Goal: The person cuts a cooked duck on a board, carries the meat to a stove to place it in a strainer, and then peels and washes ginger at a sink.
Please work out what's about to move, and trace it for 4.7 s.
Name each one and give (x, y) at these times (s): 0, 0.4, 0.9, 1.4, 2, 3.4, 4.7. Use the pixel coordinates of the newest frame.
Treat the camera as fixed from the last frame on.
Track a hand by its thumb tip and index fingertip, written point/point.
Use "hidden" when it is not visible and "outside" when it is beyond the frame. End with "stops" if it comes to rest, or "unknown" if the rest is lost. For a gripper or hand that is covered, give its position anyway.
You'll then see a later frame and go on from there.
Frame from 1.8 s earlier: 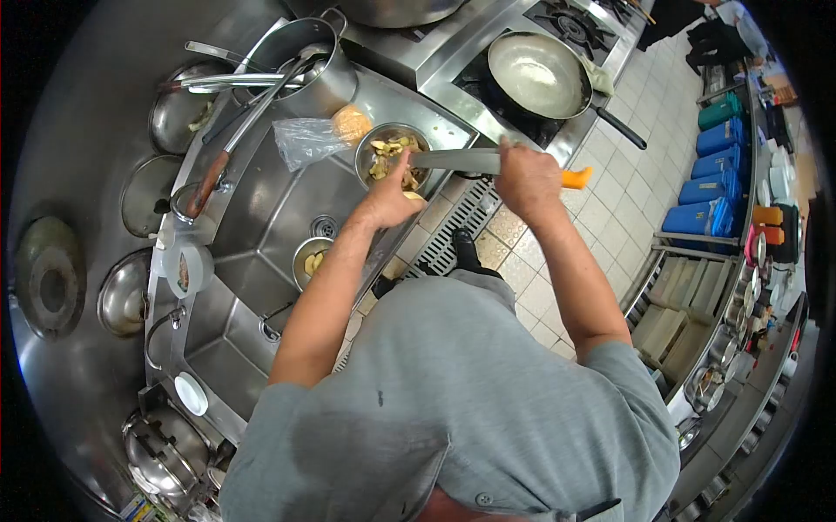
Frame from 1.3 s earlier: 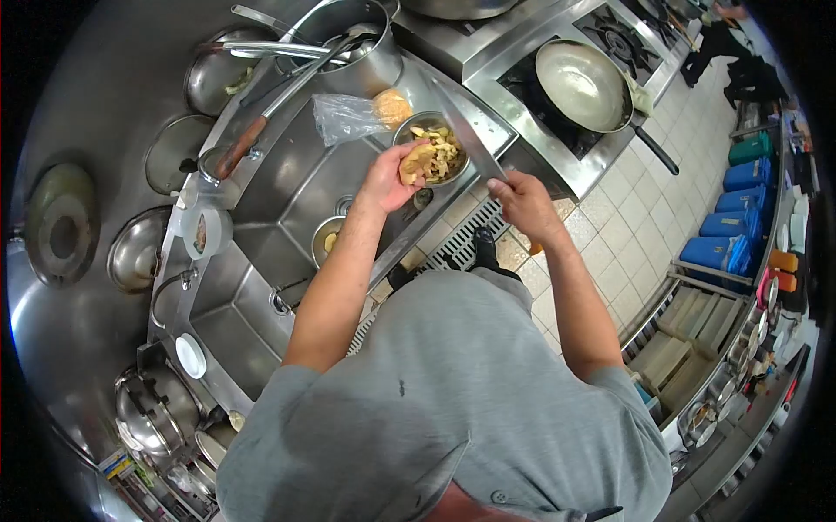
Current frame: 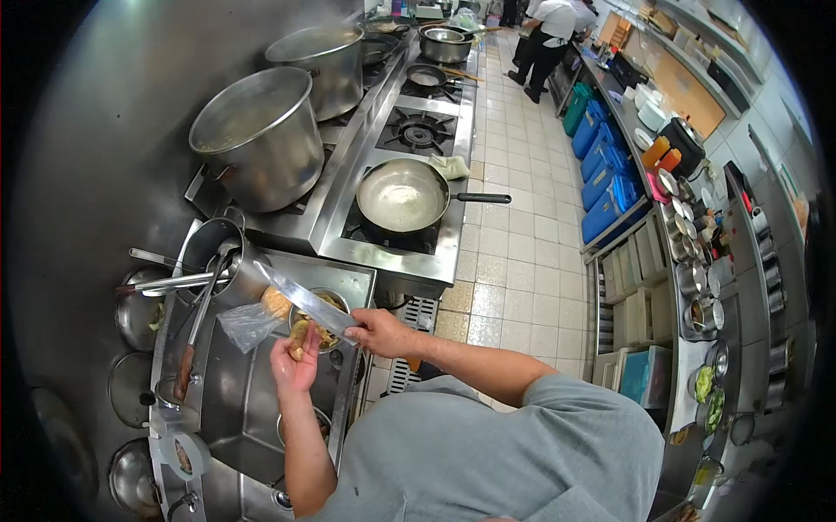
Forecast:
chef's knife with orange handle: (333, 318) (336, 320) (334, 318) (331, 324) (325, 319) (307, 321) (307, 325)
left hand: (288, 336)/(298, 322) (295, 339)/(297, 322) (305, 336)/(300, 318) (273, 335)/(283, 322) (257, 332)/(279, 321) (253, 338)/(266, 310) (256, 322)/(275, 303)
right hand: (347, 328)/(352, 328) (348, 329)/(354, 327) (349, 328)/(353, 327) (339, 333)/(347, 336) (335, 332)/(334, 324) (321, 334)/(302, 302) (321, 334)/(300, 300)

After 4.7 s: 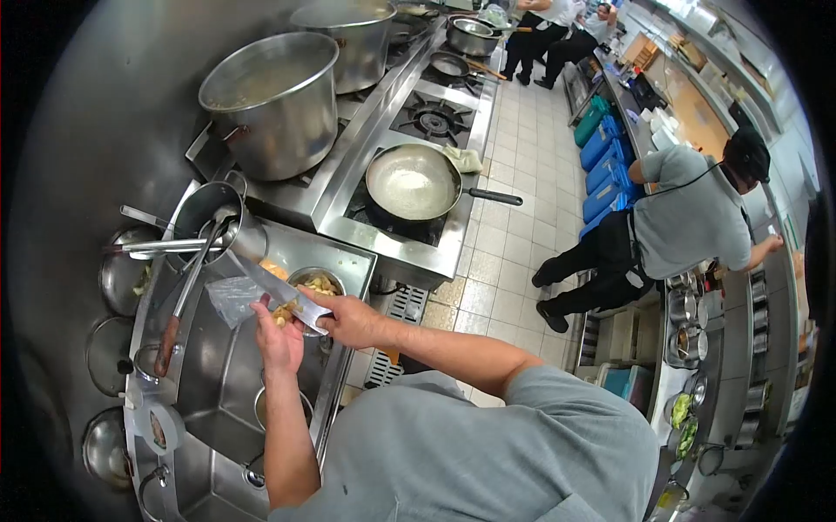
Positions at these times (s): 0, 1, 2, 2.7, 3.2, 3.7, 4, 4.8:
chef's knife with orange handle: (306, 309) (266, 318) (286, 307) (288, 303) (294, 300) (298, 296) (295, 303) (294, 306)
knobbly ginger piece: (282, 313) (245, 323) (263, 301) (273, 303) (276, 298) (277, 299) (285, 298) (303, 295)
left hand: (250, 301)/(271, 281) (213, 331)/(237, 299) (227, 295)/(265, 277) (234, 284)/(267, 272) (239, 287)/(281, 276) (238, 290)/(284, 273) (242, 289)/(286, 279) (238, 289)/(280, 275)
right hand: (320, 320)/(301, 281) (288, 329)/(266, 299) (298, 320)/(304, 308) (300, 323)/(304, 308) (306, 319)/(310, 303) (307, 314)/(312, 301) (309, 317)/(316, 304) (312, 318)/(319, 304)

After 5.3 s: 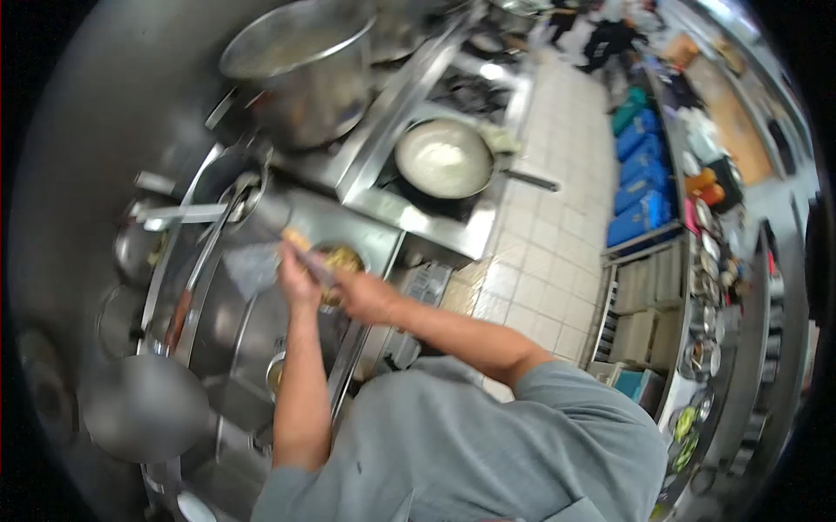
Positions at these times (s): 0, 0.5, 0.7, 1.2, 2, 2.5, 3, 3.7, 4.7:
chef's knife with orange handle: (321, 274) (335, 274) (346, 262) (345, 279) (326, 308) (282, 349) (284, 336) (271, 327) (316, 280)
knobbly ginger piece: (316, 274) (309, 279) (306, 281) (311, 298) (281, 314) (259, 312) (277, 295) (281, 300) (280, 311)
left hand: (278, 242)/(300, 239) (282, 252)/(311, 246) (282, 273)/(300, 269) (318, 301)/(310, 266) (262, 299)/(278, 284) (232, 292)/(248, 274) (231, 285)/(275, 260) (225, 308)/(277, 266) (263, 303)/(266, 288)
right hand: (338, 290)/(340, 279) (343, 294)/(341, 273) (357, 283)/(351, 273) (355, 292)/(346, 283) (375, 319)/(343, 292) (305, 364)/(279, 311) (308, 351)/(285, 302) (296, 345)/(282, 286) (323, 286)/(325, 256)

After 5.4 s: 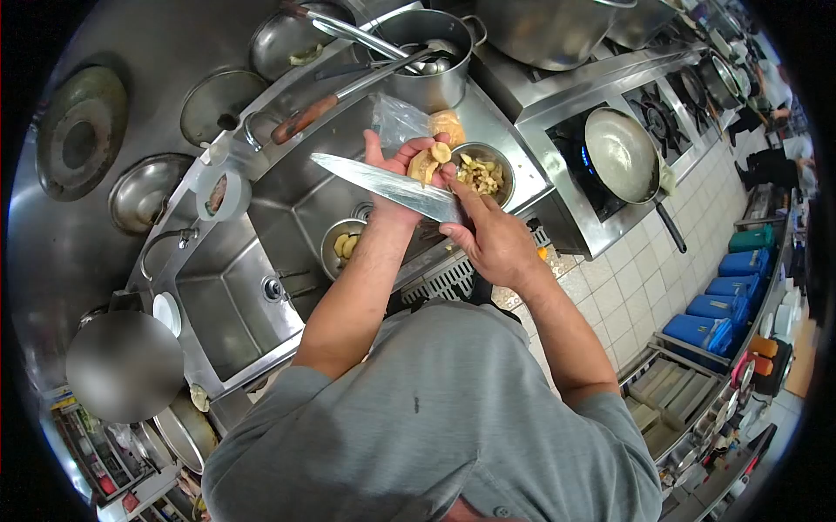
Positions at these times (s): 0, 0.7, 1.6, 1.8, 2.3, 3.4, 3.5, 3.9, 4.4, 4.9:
chef's knife with orange handle: (435, 205) (442, 188) (466, 168) (462, 169) (465, 170) (464, 153) (466, 154) (470, 163) (510, 170) (492, 176)
knobbly ginger piece: (426, 163) (436, 174) (430, 182) (431, 184) (436, 181) (445, 165) (446, 164) (449, 169) (448, 164) (456, 159)
left hand: (366, 131)/(422, 141) (377, 143)/(438, 143) (390, 136)/(438, 147) (388, 133)/(446, 145) (404, 118)/(461, 144) (443, 126)/(455, 128) (444, 123)/(455, 124) (454, 127)/(463, 130) (409, 126)/(454, 143) (468, 153)/(466, 141)
right hand: (445, 226)/(458, 177) (450, 209)/(471, 165) (474, 193)/(472, 181) (473, 195)/(472, 182) (471, 193)/(468, 192) (469, 180)/(481, 179) (466, 178)/(479, 178) (468, 182)/(470, 174) (506, 180)/(509, 180) (486, 186)/(491, 190)

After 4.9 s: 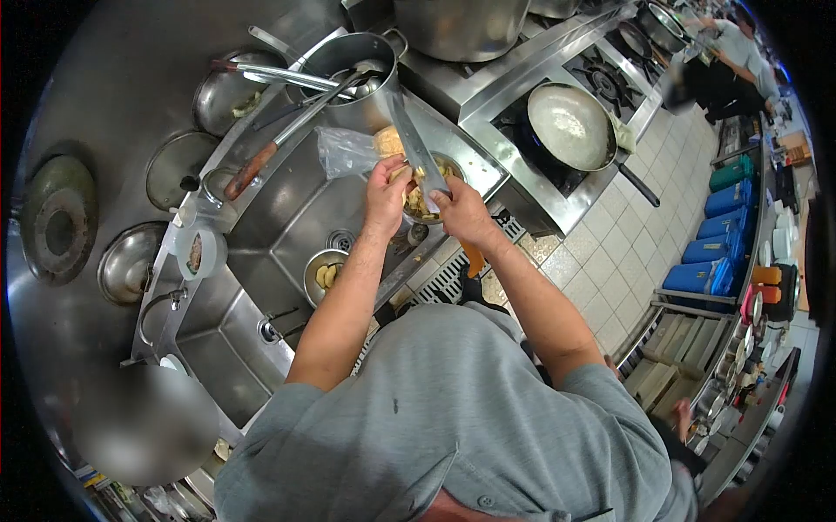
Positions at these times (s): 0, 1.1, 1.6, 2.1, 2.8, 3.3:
chef's knife with orange handle: (432, 183) (458, 187) (438, 185) (467, 157) (349, 167) hidden
knobbly ginger piece: (398, 174) (414, 186) (355, 242) (321, 276) (330, 273) (275, 254)
bunch of peeled ginger pieces: (327, 275) (327, 275) (327, 275) (327, 275) (333, 275) (270, 238)
chrome gooseneck faucet: (214, 184) (214, 184) (214, 184) (214, 184) (214, 184) (233, 177)
left hand: (408, 166)/(405, 154) (412, 200)/(432, 179) (411, 207)/(407, 192) (321, 267)/(317, 260) (331, 275)/(319, 270) (259, 241)/(269, 229)
right hand: (432, 193)/(439, 195) (458, 189)/(456, 187) (454, 193)/(448, 193) (474, 160)/(487, 176) (307, 185)/(310, 183) (253, 176)/(253, 174)

